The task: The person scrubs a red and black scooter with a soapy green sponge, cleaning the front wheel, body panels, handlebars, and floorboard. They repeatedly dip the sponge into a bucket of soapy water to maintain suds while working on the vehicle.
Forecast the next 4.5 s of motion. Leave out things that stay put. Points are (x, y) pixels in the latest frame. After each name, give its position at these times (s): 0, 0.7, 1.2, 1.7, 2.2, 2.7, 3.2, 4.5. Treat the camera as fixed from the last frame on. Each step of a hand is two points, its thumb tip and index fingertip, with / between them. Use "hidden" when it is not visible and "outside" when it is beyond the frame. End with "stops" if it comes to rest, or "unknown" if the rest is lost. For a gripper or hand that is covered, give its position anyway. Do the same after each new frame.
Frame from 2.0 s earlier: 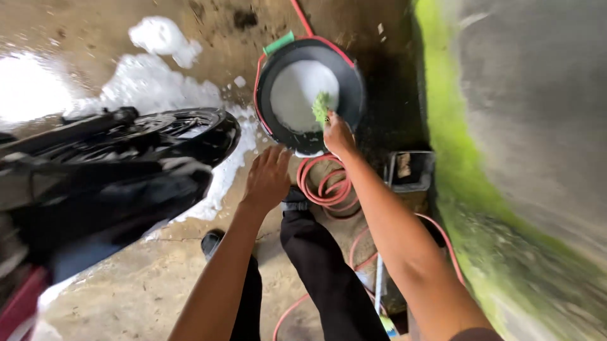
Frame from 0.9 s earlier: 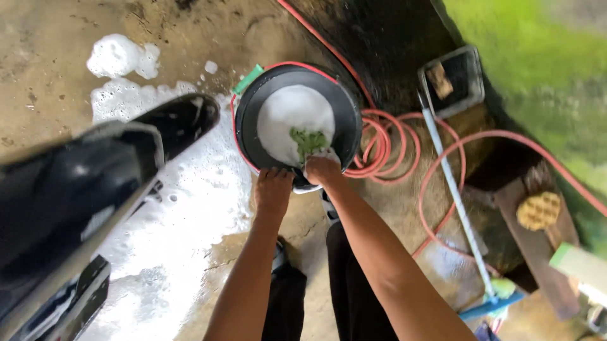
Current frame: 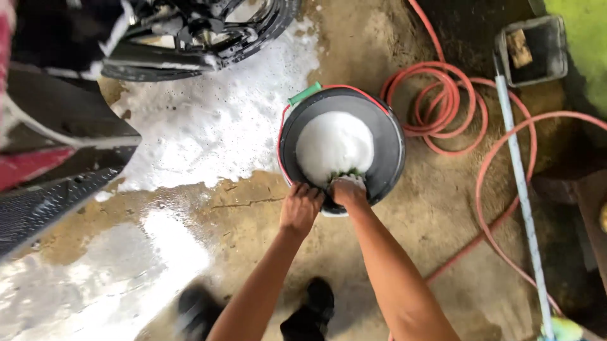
black bucket with red handle: (341, 149) (312, 163) (299, 211) stops
green sponge mitt: (347, 180) (349, 180) (351, 180) (344, 157) (319, 179) outside outside (177, 4)
left hand: (321, 199)/(323, 198) (303, 193)/(299, 202) (272, 221)/(287, 206) (158, 237)/(187, 201) (155, 228)/(178, 204) outside outside (65, 142)/(39, 105)
right hand: (334, 187)/(341, 185) (322, 174)/(334, 166) (352, 184)/(359, 167) (345, 160)/(357, 139) (306, 182)/(338, 144) unknown

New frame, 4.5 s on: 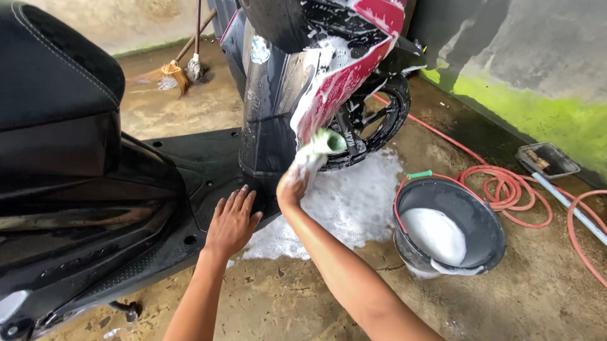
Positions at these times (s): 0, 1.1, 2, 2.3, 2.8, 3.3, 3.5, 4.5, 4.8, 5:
green sponge mitt: (319, 150) (317, 160) (322, 116) (314, 142) (345, 80) (316, 176) (334, 129) (324, 160) (332, 102) (340, 78)
right hand: (296, 164)/(303, 162) (291, 180)/(297, 172) (304, 138)/(321, 118) (297, 159)/(306, 146) (315, 118)/(323, 107) (293, 197)/(294, 188) (295, 160)/(300, 153) (326, 157)/(326, 150) (311, 117)/(328, 106) (326, 86)/(338, 79)

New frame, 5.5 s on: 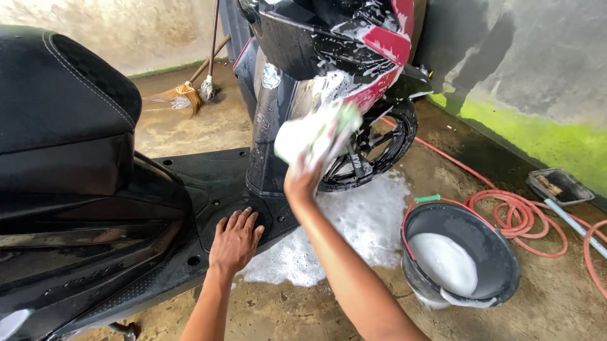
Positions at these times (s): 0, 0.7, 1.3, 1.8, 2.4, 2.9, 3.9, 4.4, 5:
green sponge mitt: (318, 133) (342, 129) (316, 206) (340, 131) (315, 200) (337, 161) (333, 140) (317, 197) (331, 173)
right hand: (302, 157)/(316, 151) (322, 144)/(332, 135) (324, 193)/(316, 196) (321, 145)/(332, 133) (314, 180)/(317, 171) (311, 171)/(310, 164) (320, 140)/(349, 127) (316, 195)/(310, 193) (336, 176)/(326, 174)

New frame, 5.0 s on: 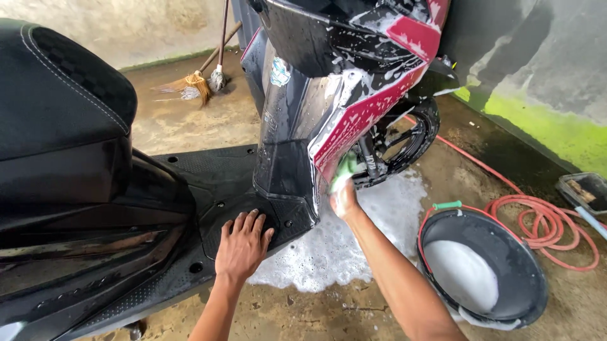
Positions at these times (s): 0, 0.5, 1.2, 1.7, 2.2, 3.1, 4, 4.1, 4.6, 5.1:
green sponge mitt: (344, 171) (323, 208) (313, 175) (305, 218) (293, 203) (264, 221) (216, 265) (197, 275) (158, 298) (283, 217)
left hand: (272, 228)/(263, 215) (268, 231)/(256, 216) (264, 227)/(257, 215) (256, 225)/(249, 212) (253, 222)/(244, 208) (223, 238)/(212, 219) outside/(48, 314) outside/(45, 318) outside/(69, 314) (184, 289)/(191, 258)
right hand: (350, 175)/(339, 172) (331, 189)/(319, 186) (295, 184)/(313, 167) (297, 242)/(299, 223) (264, 215)/(270, 204) (244, 239)/(260, 237) (210, 298)/(201, 278) (192, 307)/(178, 290) (156, 320)/(144, 313) (276, 239)/(272, 211)

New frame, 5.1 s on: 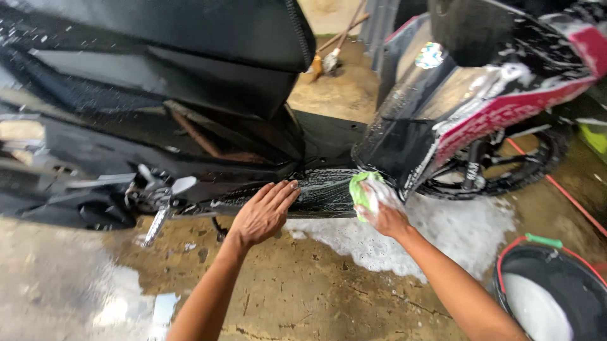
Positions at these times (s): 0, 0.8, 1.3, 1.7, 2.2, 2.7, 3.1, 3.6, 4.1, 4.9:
green sponge mitt: (370, 192) (368, 196) (346, 188) (358, 198) (377, 205) (511, 278) (504, 314) (475, 313) (468, 308) (459, 301)
left hand: (284, 209)/(298, 188) (328, 196)/(321, 178) (332, 196)/(325, 178) (330, 208)/(321, 180) (368, 214)/(367, 190) (438, 265)/(439, 238) (445, 295)/(451, 275) (450, 306)/(456, 285) (444, 300)/(464, 293) (443, 298)/(464, 292)
right hand: (357, 209)/(362, 184) (342, 196)/(350, 203) (333, 207)/(337, 195) (334, 219)/(342, 191) (376, 208)/(376, 194) (499, 275)/(516, 258) (512, 307)/(518, 302) (481, 317)/(482, 317) (484, 302)/(489, 292) (466, 306)/(473, 307)

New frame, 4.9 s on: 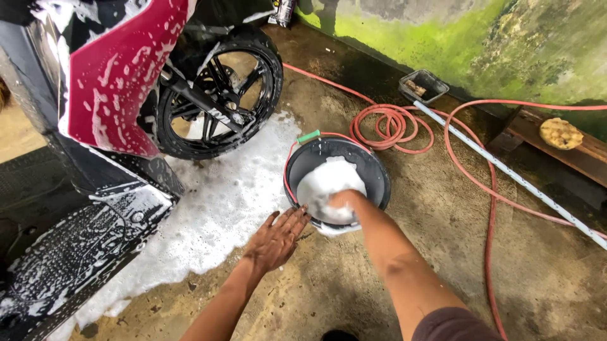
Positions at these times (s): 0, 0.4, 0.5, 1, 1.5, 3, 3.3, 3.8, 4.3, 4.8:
green sponge mitt: (322, 206) (324, 157) (326, 158) (329, 154) (332, 151) (343, 201) (325, 178) (335, 161) stops
left hand: (294, 240)/(306, 217) (286, 235)/(302, 211) (285, 234)/(302, 212) (296, 238)/(311, 214) (294, 239)/(307, 214) (292, 238)/(304, 212) (286, 233)/(296, 207) (282, 230)/(293, 195) stops
right hand: (328, 206)/(333, 200) (321, 155)/(330, 150) (325, 156)/(334, 154) (328, 205)/(332, 194) (340, 145)/(341, 145) (338, 204)/(330, 200) (332, 165)/(322, 164) (337, 145)/(333, 145) stops

